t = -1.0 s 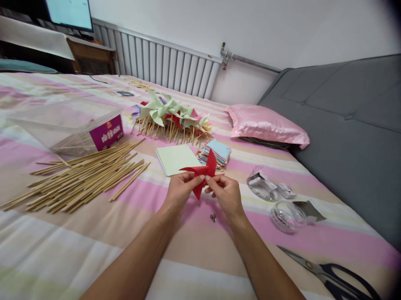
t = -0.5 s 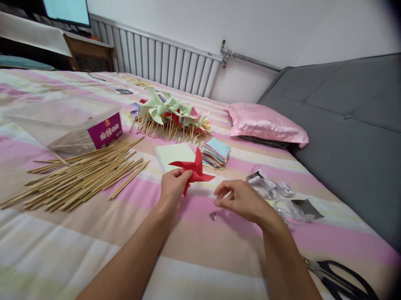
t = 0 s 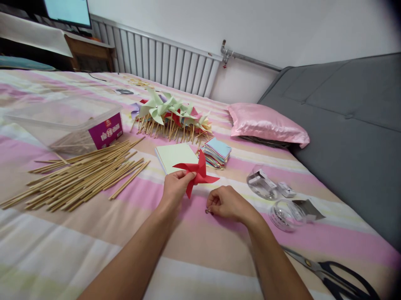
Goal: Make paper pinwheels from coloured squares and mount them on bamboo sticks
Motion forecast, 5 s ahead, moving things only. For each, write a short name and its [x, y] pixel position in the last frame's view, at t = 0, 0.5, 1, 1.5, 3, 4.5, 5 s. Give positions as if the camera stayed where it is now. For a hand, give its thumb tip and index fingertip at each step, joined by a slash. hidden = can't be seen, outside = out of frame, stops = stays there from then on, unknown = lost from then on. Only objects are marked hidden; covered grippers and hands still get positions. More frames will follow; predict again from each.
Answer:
red paper pinwheel: [197, 173] [196, 173] [196, 173] [201, 173] [207, 171] [209, 175] [217, 173]
metal thumbtack: [209, 209] [207, 196] hidden hidden hidden hidden hidden
left hand: [198, 173]/[195, 180] [197, 173]/[196, 179] [198, 173]/[195, 179] [204, 174]/[201, 180] [209, 176]/[208, 179] [209, 179]/[213, 175] [201, 175]/[201, 175]
right hand: [216, 209]/[209, 213] [214, 193]/[208, 195] [210, 199]/[205, 202] [206, 182]/[204, 183] [209, 176]/[214, 177] [208, 177]/[206, 172] [217, 173]/[218, 170]

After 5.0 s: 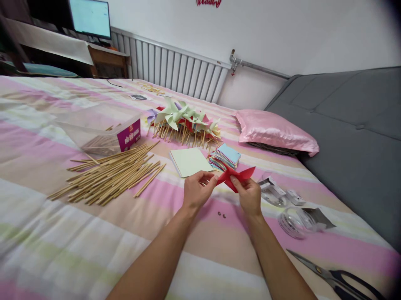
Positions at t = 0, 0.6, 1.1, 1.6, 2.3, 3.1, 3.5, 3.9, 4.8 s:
red paper pinwheel: [232, 177] [213, 179] [212, 189] [212, 190] [213, 189] [223, 200] [218, 210] [218, 215] [218, 207]
bamboo stick: hidden hidden hidden hidden hidden [196, 197] [203, 209] [199, 214] [189, 220]
left hand: [217, 177]/[216, 178] [200, 186]/[202, 195] [125, 173]/[126, 175] [138, 177]/[134, 183] [143, 169]/[142, 177] [196, 205]/[199, 202] [203, 215]/[208, 214] [201, 217]/[207, 212] [203, 218]/[207, 218]
right hand: [232, 177]/[232, 174] [212, 181]/[210, 181] [211, 191]/[211, 189] [211, 191]/[211, 188] [212, 191]/[212, 186] [228, 200]/[222, 197] [221, 206]/[219, 206] [223, 211]/[219, 208] [220, 203]/[216, 204]

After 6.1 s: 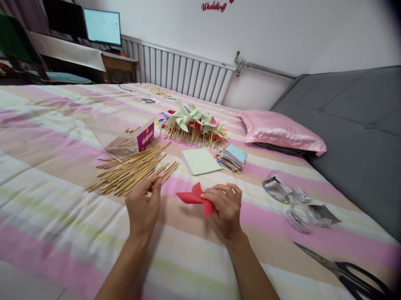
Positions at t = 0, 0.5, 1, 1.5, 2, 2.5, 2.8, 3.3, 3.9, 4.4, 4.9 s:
red paper pinwheel: [199, 197] [200, 195] [202, 195] [202, 196] [202, 198] [201, 200] [200, 199] [202, 200] [211, 178] [210, 177] [207, 175]
bamboo stick: [152, 181] [185, 188] [188, 191] [187, 192] [187, 194] [185, 194] [185, 196] [187, 197] [200, 205] [200, 203] [197, 198]
left hand: [164, 182]/[165, 177] [181, 192]/[186, 188] [182, 194]/[188, 191] [183, 194]/[188, 192] [183, 194]/[188, 194] [181, 195]/[188, 196] [181, 196]/[188, 198] [184, 198]/[191, 200] [202, 200]/[205, 201] [203, 202]/[206, 202] [201, 201]/[203, 199]
right hand: [210, 195]/[203, 197] [209, 195]/[204, 195] [213, 194]/[207, 194] [212, 195]/[206, 195] [212, 196]/[205, 197] [211, 197]/[204, 198] [211, 198]/[204, 199] [213, 196]/[212, 195] [233, 186]/[229, 180] [226, 185]/[224, 183] [215, 189]/[211, 190]

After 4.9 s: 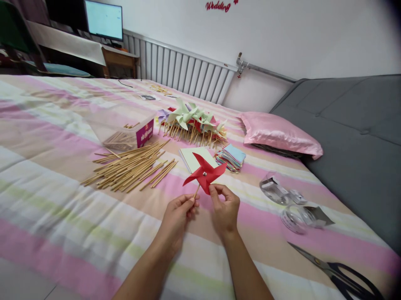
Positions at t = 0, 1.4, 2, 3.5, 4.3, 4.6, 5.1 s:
red paper pinwheel: [205, 173] [210, 177] [211, 176] [208, 173] [213, 174] [208, 171] [212, 174]
right hand: [212, 187]/[209, 188] [216, 186]/[211, 190] [218, 185]/[214, 194] [215, 188]/[219, 184] [216, 185]/[218, 191] [214, 187]/[217, 180] [225, 183]/[222, 181]

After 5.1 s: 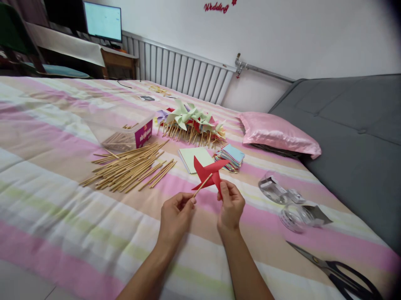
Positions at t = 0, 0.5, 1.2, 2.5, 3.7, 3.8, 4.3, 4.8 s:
red paper pinwheel: [211, 173] [210, 175] [218, 180] [223, 181] [229, 181] [229, 180] [215, 167] [217, 168]
bamboo stick: [196, 193] [195, 193] [203, 200] [206, 202] [211, 202] [210, 202] [202, 191] [203, 191]
left hand: [198, 199]/[198, 198] [198, 196]/[198, 196] [204, 202]/[206, 206] [205, 209]/[207, 210] [202, 212]/[206, 216] [203, 212]/[206, 216] [199, 203]/[200, 205] [199, 204]/[200, 206]
right hand: [223, 183]/[220, 181] [219, 185]/[217, 183] [220, 184]/[219, 186] [222, 182]/[223, 183] [230, 181]/[229, 186] [230, 181]/[228, 186] [220, 184]/[215, 188] [225, 184]/[222, 188]

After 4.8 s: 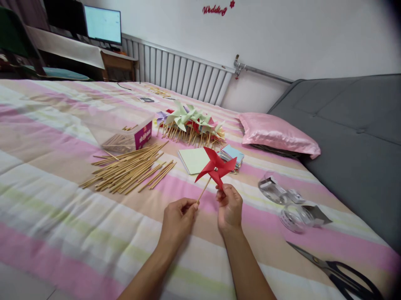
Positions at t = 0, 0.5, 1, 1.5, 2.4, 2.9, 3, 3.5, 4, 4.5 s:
red paper pinwheel: [216, 168] [202, 157] [216, 156] [221, 127] [204, 116] [203, 123] [202, 124] [198, 125] stops
metal thumbtack: [216, 169] [204, 160] [221, 162] [225, 133] hidden hidden hidden hidden hidden hidden
bamboo stick: [203, 192] [195, 182] [203, 176] [210, 147] [202, 131] [202, 135] [201, 137] [196, 137] [191, 137] [191, 137]
left hand: [199, 204]/[200, 207] [195, 199]/[197, 199] [191, 205]/[192, 196] [191, 209]/[195, 202] [192, 209]/[196, 204] [190, 211]/[196, 205] [190, 212]/[196, 206] stops
right hand: [225, 184]/[222, 188] [193, 194]/[193, 190] [197, 186]/[197, 188] [206, 154]/[206, 157] [199, 136]/[202, 136] [195, 140]/[198, 140] [195, 141]/[198, 142] [195, 142]/[198, 143] [184, 145]/[185, 145] [156, 154]/[154, 153]

